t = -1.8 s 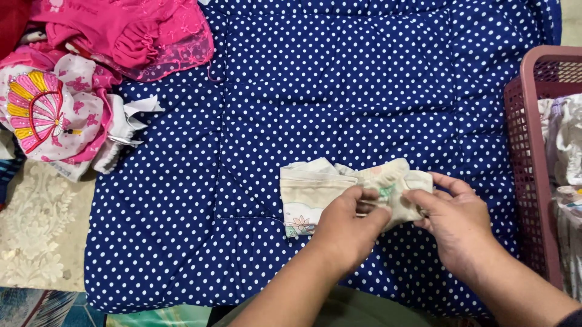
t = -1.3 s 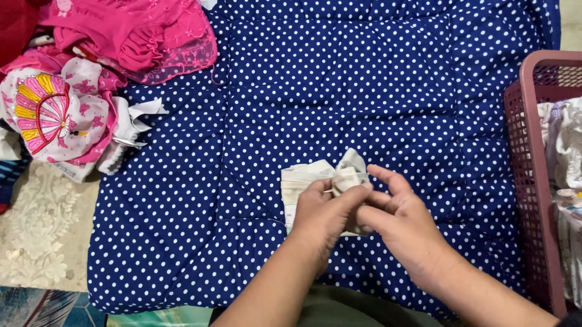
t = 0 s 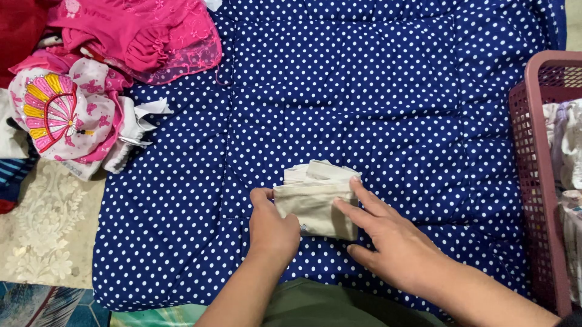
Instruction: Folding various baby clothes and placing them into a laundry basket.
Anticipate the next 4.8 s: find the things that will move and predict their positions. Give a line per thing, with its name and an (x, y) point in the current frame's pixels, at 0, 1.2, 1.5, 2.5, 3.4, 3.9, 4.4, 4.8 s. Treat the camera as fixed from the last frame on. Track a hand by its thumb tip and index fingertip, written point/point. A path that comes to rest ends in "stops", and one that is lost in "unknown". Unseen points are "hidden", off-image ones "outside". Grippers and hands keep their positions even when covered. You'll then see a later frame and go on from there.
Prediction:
cream printed baby pants: (316, 202) (320, 200) (322, 201) (353, 197) outside outside outside outside
left hand: (286, 218)/(270, 196) (301, 226)/(298, 199) (307, 217)/(278, 200) (347, 227)/(355, 184) outside outside outside outside
right hand: (351, 251)/(332, 198) (362, 255)/(337, 199) (356, 255)/(345, 195) (378, 210)/(382, 210) outside outside outside outside

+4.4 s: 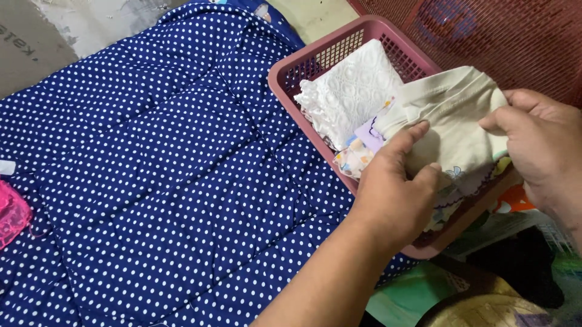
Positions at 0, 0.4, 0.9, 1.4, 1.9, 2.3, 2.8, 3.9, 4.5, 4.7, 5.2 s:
cream printed baby pants: (447, 125) (456, 127) (447, 128) (419, 136) (408, 132) (400, 133) (373, 118) hidden hidden hidden hidden
left hand: (438, 168)/(428, 126) (445, 181)/(439, 129) (437, 185)/(420, 134) (423, 177)/(395, 121) (416, 187)/(404, 130) (403, 193)/(394, 132) (298, 221)/(271, 167) outside outside outside outside
right hand: (487, 116)/(473, 105) (500, 116)/(487, 102) (477, 108)/(502, 68) (412, 149)/(417, 98) (405, 158)/(419, 95) (402, 168)/(401, 116) (357, 126)/(351, 86) outside outside outside outside

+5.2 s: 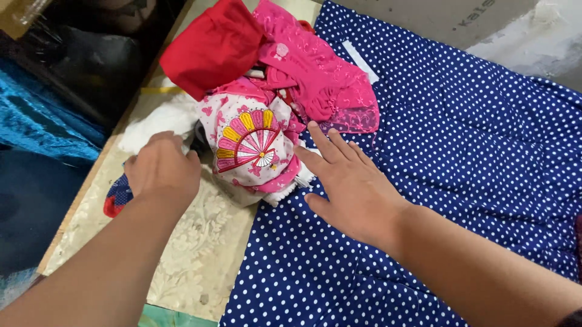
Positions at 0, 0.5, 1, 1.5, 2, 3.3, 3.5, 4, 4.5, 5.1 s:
white baby shirt with yellow trim: (162, 124) (185, 117) (475, 165) outside outside outside outside outside outside outside
left hand: (192, 153)/(181, 141) (141, 100)/(139, 91) (356, 64)/(363, 47) (470, 178)/(500, 182) (505, 232)/(514, 208) (421, 187)/(410, 180) (445, 162)/(426, 173) (549, 150)/(526, 161) outside (543, 247)/(526, 220)
right hand: (311, 199)/(292, 144) (323, 209)/(311, 150) (382, 169)/(403, 110) (506, 210)/(502, 198) outside outside outside outside outside outside

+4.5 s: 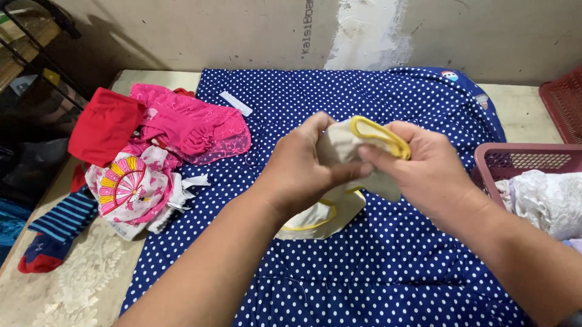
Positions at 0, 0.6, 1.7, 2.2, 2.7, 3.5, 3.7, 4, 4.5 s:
white baby shirt with yellow trim: (346, 177) (380, 171) (367, 188) (363, 184) (350, 184) (327, 202) (338, 209) (346, 200) (337, 189)
left hand: (368, 169)/(342, 139) (331, 194)/(323, 178) (272, 222)/(280, 197) (283, 171)/(284, 186) (285, 166)/(298, 165) (342, 163)/(347, 160) (350, 189)/(357, 162) (316, 162)/(329, 154) (311, 127)/(318, 114)
right hand: (362, 155)/(357, 148) (428, 113)/(417, 111) (455, 130)/(444, 125) (454, 134)/(446, 131) (427, 147)/(419, 145) (348, 220)/(339, 204) (361, 192)/(352, 191) (370, 176)/(358, 178) (359, 238)/(362, 221)

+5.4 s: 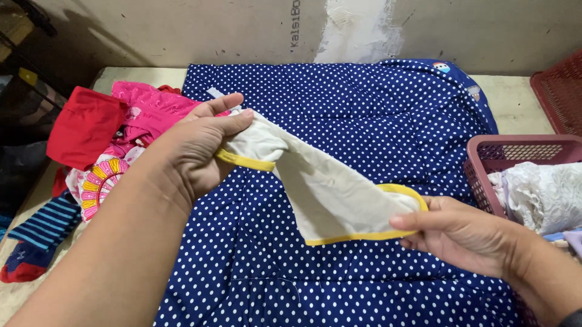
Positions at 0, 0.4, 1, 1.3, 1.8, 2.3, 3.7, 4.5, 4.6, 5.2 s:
white baby shirt with yellow trim: (318, 186) (334, 178) (331, 187) (327, 184) (339, 172) (338, 208) (327, 208) (327, 224) stops
left hand: (246, 112)/(240, 98) (243, 120)/(248, 112) (249, 104)/(255, 115) (238, 109)/(245, 114) (227, 110)/(232, 98) (256, 167)/(256, 161) (274, 293)/(267, 254) (271, 294)/(266, 270) (270, 288)/(268, 269) (262, 268)/(265, 228)
right hand: (394, 221)/(378, 213) (412, 165)/(384, 162) (410, 173)/(379, 177) (403, 178)/(383, 195) (427, 147)/(404, 164) (399, 189)/(392, 198) (389, 278)/(393, 283) (392, 296)/(399, 298) (395, 296)/(401, 298) (390, 275)/(398, 252)

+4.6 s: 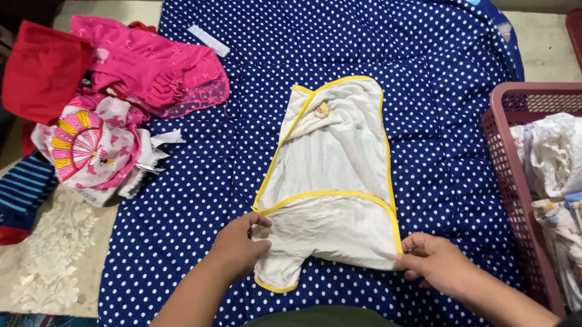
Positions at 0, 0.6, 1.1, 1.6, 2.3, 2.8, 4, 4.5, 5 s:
white baby shirt with yellow trim: (327, 182) (328, 183) (330, 184) (331, 187) (335, 184) (335, 186) (324, 193) (327, 194) (328, 204)
left hand: (266, 247)/(264, 228) (257, 229)/(260, 187) (264, 230)/(269, 212) (274, 194)/(272, 182) (293, 156)/(286, 136) (318, 141)/(312, 127) (286, 150)/(295, 149) (264, 154)/(269, 150) (274, 164)/(268, 152)
right hand: (394, 256)/(399, 258) (392, 237)/(401, 214) (375, 234)/(374, 221) (382, 216)/(385, 217) (383, 181)/(381, 178) (359, 159)/(360, 137) (380, 146)/(380, 138) (408, 176)/(412, 169) (405, 205)/(403, 192)

